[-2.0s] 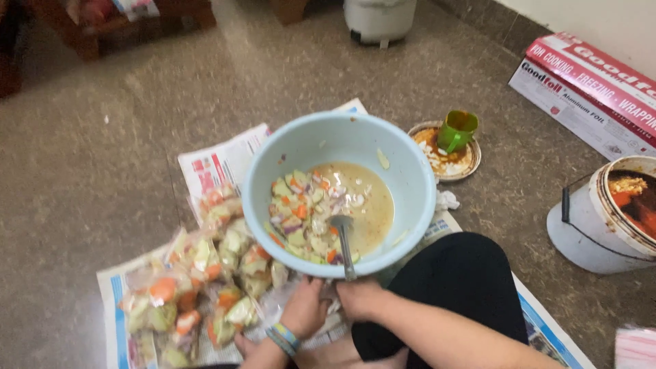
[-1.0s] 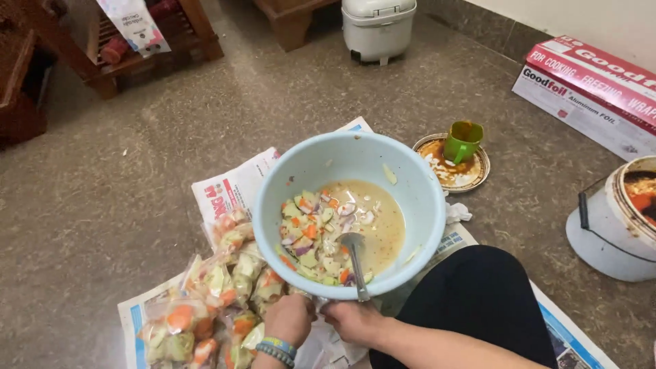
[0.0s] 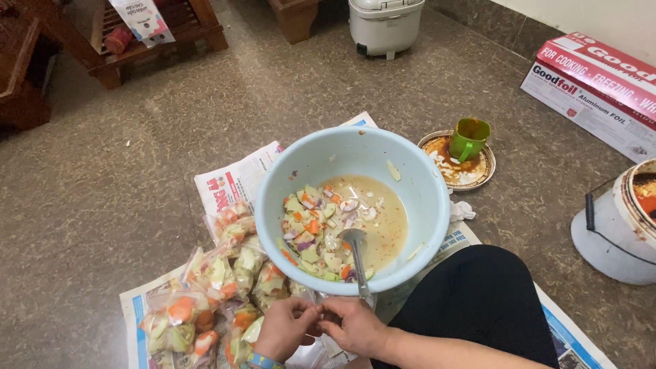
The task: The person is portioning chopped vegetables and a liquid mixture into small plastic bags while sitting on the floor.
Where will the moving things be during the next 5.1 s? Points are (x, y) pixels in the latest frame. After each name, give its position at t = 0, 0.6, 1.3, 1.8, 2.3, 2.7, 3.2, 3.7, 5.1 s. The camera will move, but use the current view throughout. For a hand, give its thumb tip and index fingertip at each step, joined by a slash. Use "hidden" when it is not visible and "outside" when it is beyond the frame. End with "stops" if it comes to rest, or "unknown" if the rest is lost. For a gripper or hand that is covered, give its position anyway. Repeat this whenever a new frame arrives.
metal spoon: (358, 256) (358, 256) (358, 256) (358, 256) (358, 256) (349, 225) (329, 183) (321, 173) (143, 220)
small clear zip bag: (316, 307) (318, 313) (325, 310) (319, 312) (327, 265) (290, 217) (284, 221) (289, 223) (290, 227)
left hand: (318, 309)/(317, 318) (321, 317)/(319, 325) (326, 322)/(330, 327) (306, 328)/(296, 317) (328, 295)/(323, 295) (288, 225)/(284, 224) (282, 227)/(279, 227) (286, 229)/(282, 228) (290, 234)/(288, 234)
right hand: (324, 325)/(319, 320) (324, 330)/(320, 326) (334, 320)/(330, 323) (342, 312)/(341, 302) (341, 261)/(343, 252) (343, 255)/(340, 250) (342, 177)/(346, 180) (349, 168)/(348, 173) (290, 201)/(289, 203)

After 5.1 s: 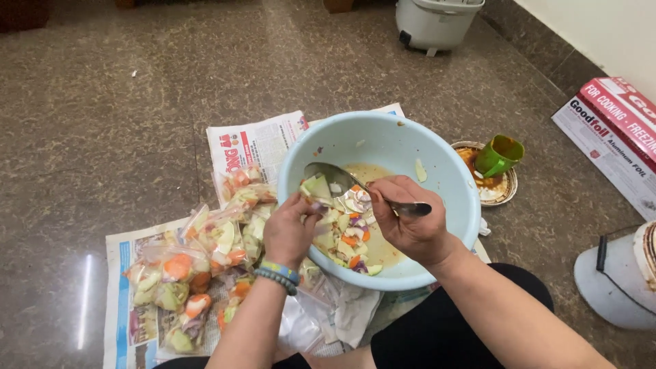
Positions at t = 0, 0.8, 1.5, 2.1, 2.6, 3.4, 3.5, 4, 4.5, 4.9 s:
metal spoon: (363, 189) (429, 172) (402, 202) (376, 202) (382, 216) (423, 216) (403, 226) (414, 187) (396, 189) (402, 194)
small clear zip bag: (320, 208) (318, 215) (321, 220) (327, 226) (326, 228) (312, 220) (312, 220) (329, 226) (333, 227) (336, 223)
left hand: (318, 215)/(315, 214) (315, 225)/(310, 221) (317, 223)/(311, 221) (320, 229)/(321, 226) (318, 229)/(318, 229) (307, 220)/(303, 221) (306, 218)/(300, 220) (322, 229)/(319, 227) stops
right hand: (372, 185)/(369, 187) (431, 158)/(440, 172) (434, 178)/(431, 188) (375, 192)/(378, 206) (379, 210)/(377, 213) (421, 188)/(430, 195) (405, 195)/(413, 203) (443, 163)/(438, 169) (409, 181)/(404, 192) (413, 188)/(406, 200)

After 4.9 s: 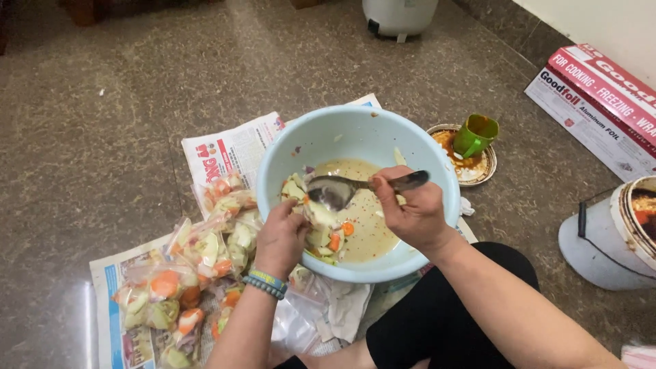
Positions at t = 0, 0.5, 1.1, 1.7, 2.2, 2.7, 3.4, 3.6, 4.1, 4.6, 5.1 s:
metal spoon: (363, 186) (379, 169) (394, 205) (414, 157) (359, 175) (363, 160) (382, 160) (419, 173) (418, 170) (392, 207) (381, 170)
small clear zip bag: (317, 220) (317, 219) (322, 230) (316, 225) (312, 222) (313, 224) (309, 224) (298, 221) (304, 219) (288, 222) (299, 224)
light blue plastic basin: (358, 193) (358, 193) (358, 193) (358, 193) (358, 193) (358, 193) (358, 193) (358, 193) (359, 192) (344, 195) (345, 197)
left hand: (307, 227)/(305, 227) (311, 218)/(308, 225) (311, 232)/(314, 228) (310, 226)/(305, 226) (308, 222)/(303, 224) (304, 222)/(302, 222) (298, 222)/(296, 221) (286, 216)/(277, 216) (290, 210)/(283, 209) (273, 213)/(266, 214) (300, 217)/(293, 219)
right hand: (378, 178)/(373, 190) (409, 157)/(401, 165) (411, 213)/(404, 204) (430, 148)/(425, 147) (380, 167)/(382, 170) (396, 141)/(395, 145) (388, 157)/(384, 158) (419, 167)/(420, 166) (427, 170)/(424, 169) (405, 169)/(408, 177) (412, 129)/(409, 140)

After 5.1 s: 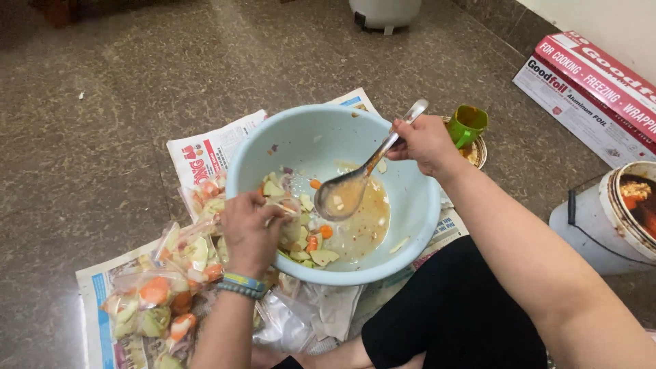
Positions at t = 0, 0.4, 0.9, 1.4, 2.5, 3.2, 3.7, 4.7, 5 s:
metal spoon: (369, 164) (349, 157) (388, 191) (404, 246) (389, 230) stops
small clear zip bag: (286, 223) (297, 233) (300, 233) (314, 238) (321, 241) (319, 246) (315, 251) (324, 250) (328, 249)
left hand: (286, 216)/(279, 219) (293, 225)/(288, 226) (298, 229)/(292, 229) (312, 234)/(308, 234) (303, 238)/(305, 229) (296, 238)/(301, 245) (296, 244)/(304, 245) (307, 252)/(314, 230) (309, 244)/(311, 246)
right hand: (398, 121)/(396, 132) (375, 115)/(370, 128) (391, 179)/(387, 175) (421, 251)/(414, 233) (342, 237)/(336, 234) (335, 246)/(338, 241) (331, 249)/(324, 246) (344, 250)/(340, 240) (346, 245)/(343, 238)

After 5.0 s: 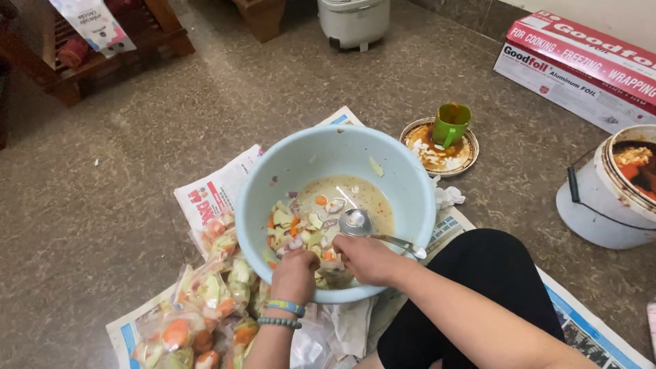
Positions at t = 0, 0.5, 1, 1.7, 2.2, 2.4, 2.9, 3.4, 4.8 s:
small clear zip bag: (331, 268) (328, 257) (333, 264) (333, 265) (339, 270) (342, 272) (337, 273) (355, 282) (242, 254)
left hand: (314, 266)/(317, 268) (312, 249)/(311, 251) (315, 250)/(317, 254) (320, 258)/(322, 251) (333, 270)/(333, 270) (339, 272)/(338, 274) (319, 261)/(322, 260) (336, 276)/(331, 273) (245, 275)/(243, 274)
right hand: (346, 261)/(343, 254) (339, 255)/(330, 241) (339, 256)/(328, 241) (340, 260)/(331, 244) (347, 267)/(336, 251) (346, 269)/(338, 255) (351, 265)/(344, 253) (361, 273)/(354, 259) (331, 343)/(310, 315)

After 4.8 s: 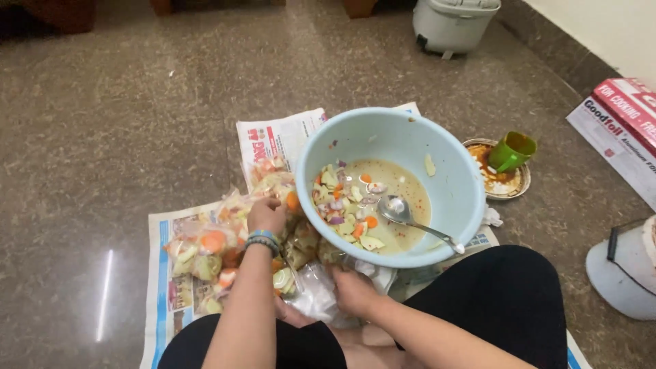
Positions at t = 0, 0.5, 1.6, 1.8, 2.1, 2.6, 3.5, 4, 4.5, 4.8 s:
metal spoon: (418, 225) (418, 225) (418, 225) (418, 225) (418, 225) (418, 225) (418, 225) (418, 225) (404, 193) (379, 147)
small clear zip bag: (326, 279) (341, 259) (353, 159) (357, 157) (353, 156) (356, 174) (351, 159) (330, 145) (316, 141) (315, 139)
left hand: (283, 209)/(280, 208) (355, 237)/(338, 244) (364, 173)/(360, 175) (359, 169)/(355, 169) (351, 171)/(356, 171) (356, 182)/(362, 189) (342, 161)/(341, 169) (323, 148)/(319, 152) (307, 144)/(303, 143) (306, 140)/(303, 141)
right hand: (341, 292)/(327, 264) (351, 274)/(345, 268) (378, 176)/(367, 174) (371, 171)/(362, 150) (364, 171)/(362, 159) (366, 170)/(364, 168) (367, 166)/(357, 143) (366, 185)/(351, 165) (409, 198)/(397, 205) (379, 129)/(382, 140)

